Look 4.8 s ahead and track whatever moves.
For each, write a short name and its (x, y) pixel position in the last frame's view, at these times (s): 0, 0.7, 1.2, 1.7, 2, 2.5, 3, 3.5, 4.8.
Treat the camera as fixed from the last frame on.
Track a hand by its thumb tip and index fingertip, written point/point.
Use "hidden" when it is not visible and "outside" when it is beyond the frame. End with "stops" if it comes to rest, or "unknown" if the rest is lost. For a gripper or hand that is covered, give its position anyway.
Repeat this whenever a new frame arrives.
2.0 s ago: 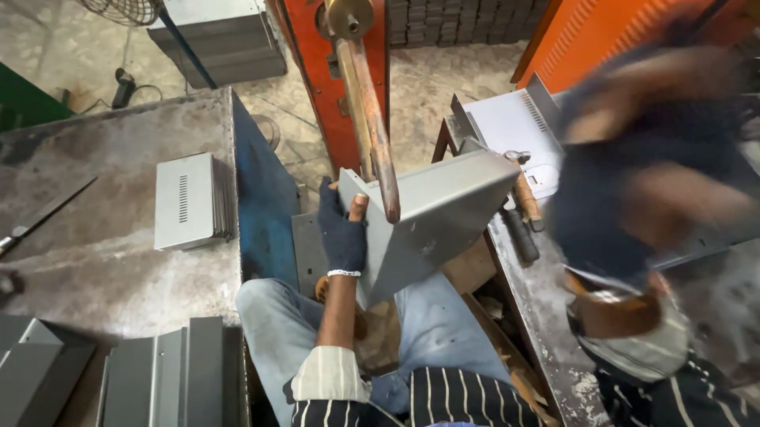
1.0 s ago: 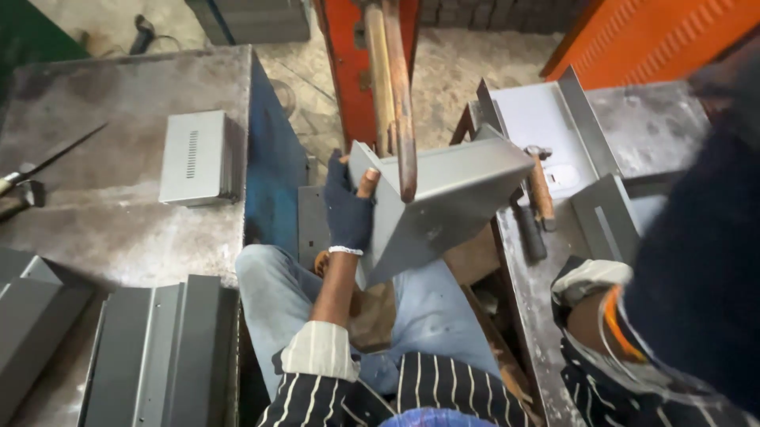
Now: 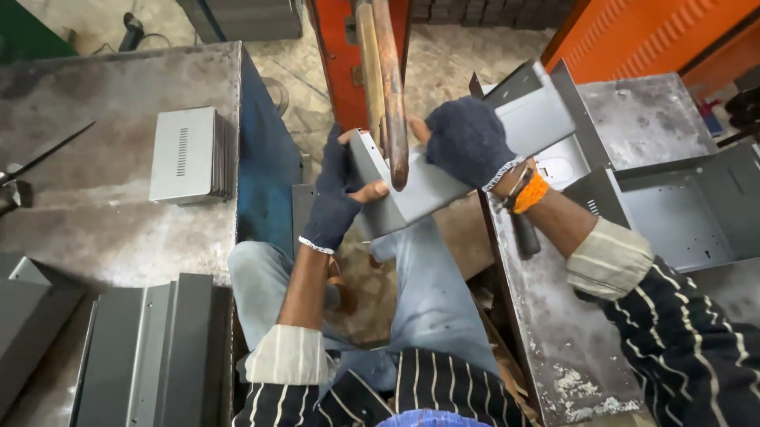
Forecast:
gray sheet-metal enclosure: (457, 160) (491, 151) (490, 146) (478, 137) (487, 141) (405, 237) (395, 252) (297, 157) (297, 154)
left hand: (389, 187)/(361, 134) (395, 206)/(376, 153) (393, 206)/(375, 160) (368, 163)/(365, 127) (332, 165)/(377, 157) (269, 218)/(306, 201) (323, 208)/(327, 229) (367, 132)/(344, 144) (360, 141)/(344, 147)
right hand: (413, 124)/(437, 145) (419, 142)/(451, 156) (421, 148)/(447, 159) (414, 122)/(435, 133) (413, 143)/(440, 156) (433, 182)/(449, 214) (507, 196)/(471, 189) (403, 210)/(431, 140) (400, 209)/(419, 155)

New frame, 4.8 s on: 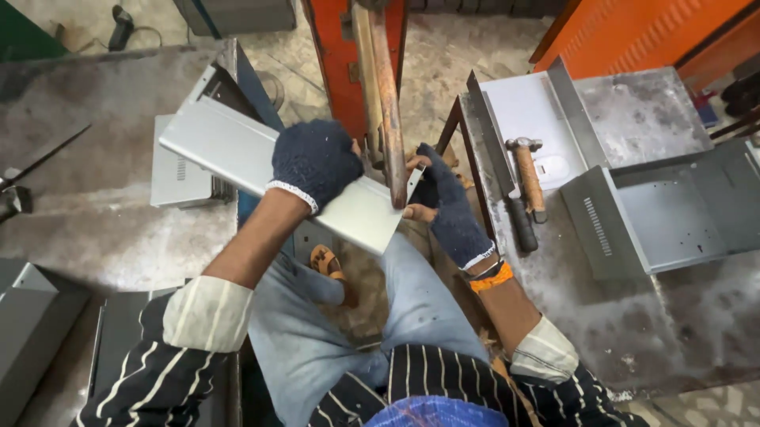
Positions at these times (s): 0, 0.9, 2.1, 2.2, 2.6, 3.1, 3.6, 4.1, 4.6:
gray sheet-metal enclosure: (294, 166) (313, 148) (620, 362) (707, 371) outside (724, 227) stops
gray sheet-metal enclosure: (137, 338) (137, 338) (137, 338) (137, 338) (137, 338) (137, 338) (137, 338) (137, 338) (101, 422)
left hand: (357, 148)/(341, 155) (369, 131)/(355, 132) (695, 352)/(636, 356) outside/(716, 360) (626, 281)/(663, 252) (611, 280)/(604, 274) (476, 265)/(472, 272) (245, 292)/(205, 293) (219, 358)/(194, 352)
right hand: (399, 214)/(416, 160) (429, 161)/(427, 134) (756, 242)/(718, 276) outside outside (549, 290)/(548, 284) (479, 281)/(476, 275) (440, 212)/(445, 211) (236, 358)/(166, 343)

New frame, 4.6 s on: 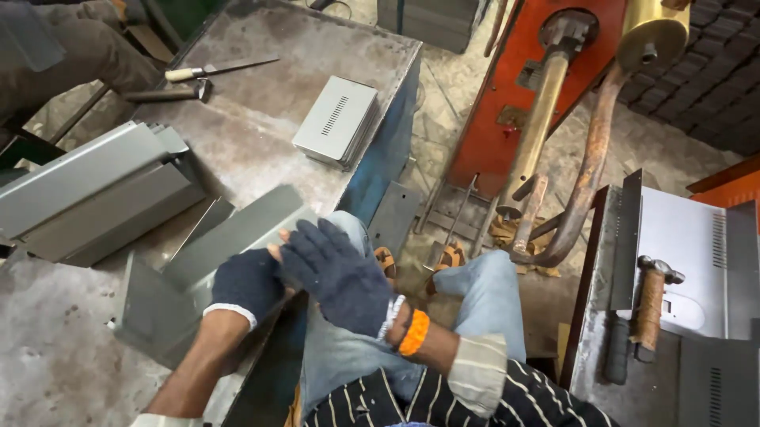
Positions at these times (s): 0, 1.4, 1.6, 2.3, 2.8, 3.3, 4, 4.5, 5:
gray sheet-metal enclosure: (214, 275) (404, 149) (406, 138) outside (631, 251) (617, 259) (621, 252) (660, 214) (665, 203)
small vented metal end plate: (335, 116) (313, 84) (253, 113) (383, 218) (427, 259) (422, 244) (468, 245) (503, 206) (514, 194)
left hand: (289, 283)/(274, 267) (295, 111)/(290, 107) (260, 152)/(287, 145) (398, 216)/(437, 224) (426, 255)/(457, 278) (430, 246)/(453, 260) (462, 233)/(488, 236) (536, 312)/(496, 197) (536, 288)/(509, 185)
right hand: (316, 290)/(282, 245) (414, 234)/(471, 193) (404, 247)/(486, 203) outside (604, 332)/(602, 303) (558, 344)/(566, 324) (552, 336)/(560, 315) (572, 290)/(586, 273) (593, 268)/(592, 252)

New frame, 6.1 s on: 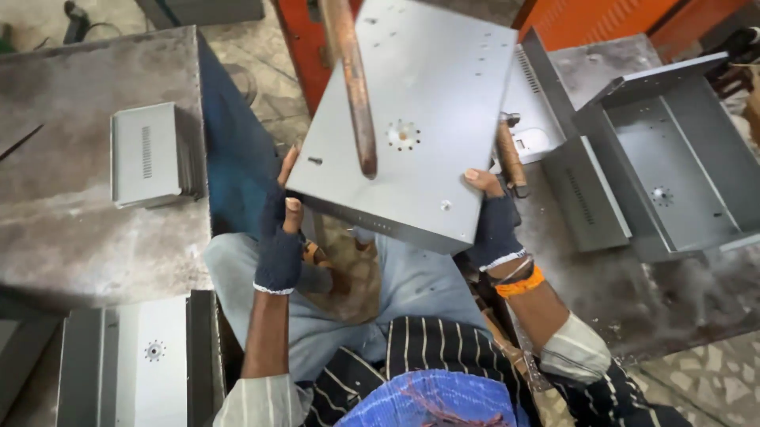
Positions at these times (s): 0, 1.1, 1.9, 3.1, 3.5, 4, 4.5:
gray sheet-metal enclosure: (410, 125) (434, 97) (444, 93) (359, 95) (342, 94) (399, 90) (426, 185)
small vented metal end plate: (378, 223) (417, 198) (448, 192) (357, 207) (337, 206) (390, 198) (357, 189)
left hand: (294, 197)/(293, 150) (338, 184)/(344, 157) (392, 196)/(364, 154) (295, 210)/(287, 195) (266, 206)/(259, 192) (324, 197)/(298, 178) (368, 147)/(330, 107)
right hand: (474, 175)/(457, 169) (510, 130)/(483, 121) (520, 110)/(496, 84) (436, 133)/(421, 128) (407, 140)/(396, 130) (466, 139)/(440, 132) (408, 147)/(417, 139)

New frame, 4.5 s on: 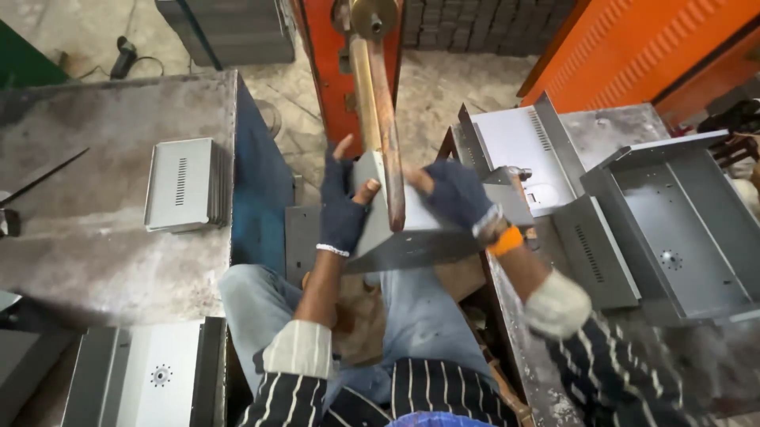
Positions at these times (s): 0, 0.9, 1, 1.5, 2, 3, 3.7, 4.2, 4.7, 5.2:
gray sheet-metal enclosure: (427, 213) (479, 167) (480, 167) (475, 148) (470, 175) (394, 279) (269, 178) (264, 174) (271, 184) (279, 171)
small vented metal end plate: (362, 213) (375, 219) (377, 220) (372, 200) (375, 227) (427, 277) (401, 204) (401, 196) (400, 200) (398, 193)
left hand: (374, 175)/(341, 137) (386, 228)/(366, 178) (387, 230)/(366, 181) (380, 207)/(360, 164) (339, 192)/(365, 165) (315, 224)/(313, 258) (336, 156)/(311, 175) (332, 159)/(313, 172) (334, 163)/(314, 176) (341, 151)/(326, 150)
right hand: (412, 176)/(420, 170) (403, 161)/(433, 173) (401, 161)/(431, 175) (402, 148)/(424, 159) (404, 168)/(420, 168) (510, 225)/(480, 204) (385, 235)/(403, 163) (386, 224)/(403, 161) (389, 233)/(399, 177) (398, 185)/(396, 149)

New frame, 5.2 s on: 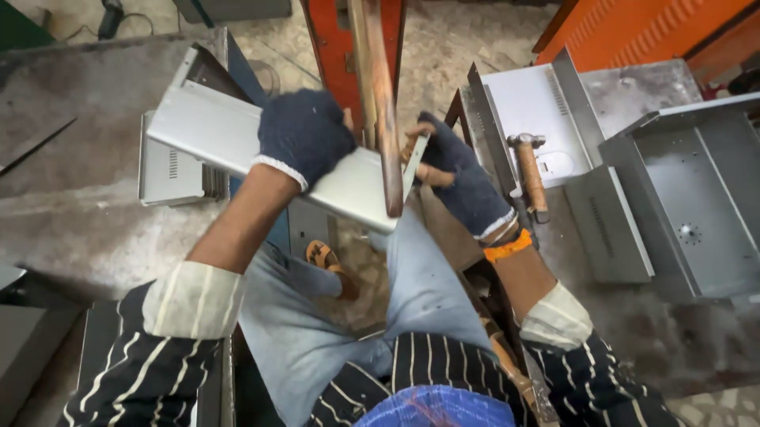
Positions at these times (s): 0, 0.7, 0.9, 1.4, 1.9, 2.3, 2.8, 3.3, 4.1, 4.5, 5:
gray sheet-metal enclosure: (285, 148) (305, 209) (322, 254) (351, 279) (357, 283) (389, 303) (745, 391) outside (671, 236) stops
small vented metal end plate: (412, 172) (424, 224) (427, 237) (433, 229) (440, 222) (459, 229) outside hidden hidden hidden hidden
ball-peen hammer with wooden handle: (531, 176) (536, 154) (531, 158) (512, 284) (500, 297) (534, 165) (540, 181) (540, 181) (540, 181) (540, 181) hidden
gray sheet-metal enclosure: (148, 356) (148, 356) (148, 356) (148, 356) (148, 356) (148, 356) (148, 356) (148, 356) (139, 396) (103, 387) (447, 185)
left hand: (351, 125)/(335, 124) (362, 157)/(336, 174) (365, 189)/(342, 207) (360, 197)/(347, 221) (356, 197)/(347, 218) (374, 211)/(359, 235) (729, 361)/(684, 347) (521, 269)/(525, 260) (214, 363)/(198, 368) (193, 374)/(163, 340) (375, 298)/(375, 265)
right hand: (413, 164)/(411, 124) (514, 140)/(530, 126) (525, 169)/(548, 166) (514, 268)/(506, 264) (490, 280)/(481, 262) (529, 170)/(545, 153) (736, 206)/(693, 214) outside (350, 291)/(340, 276) (232, 334)/(175, 316) (464, 255)/(469, 242)

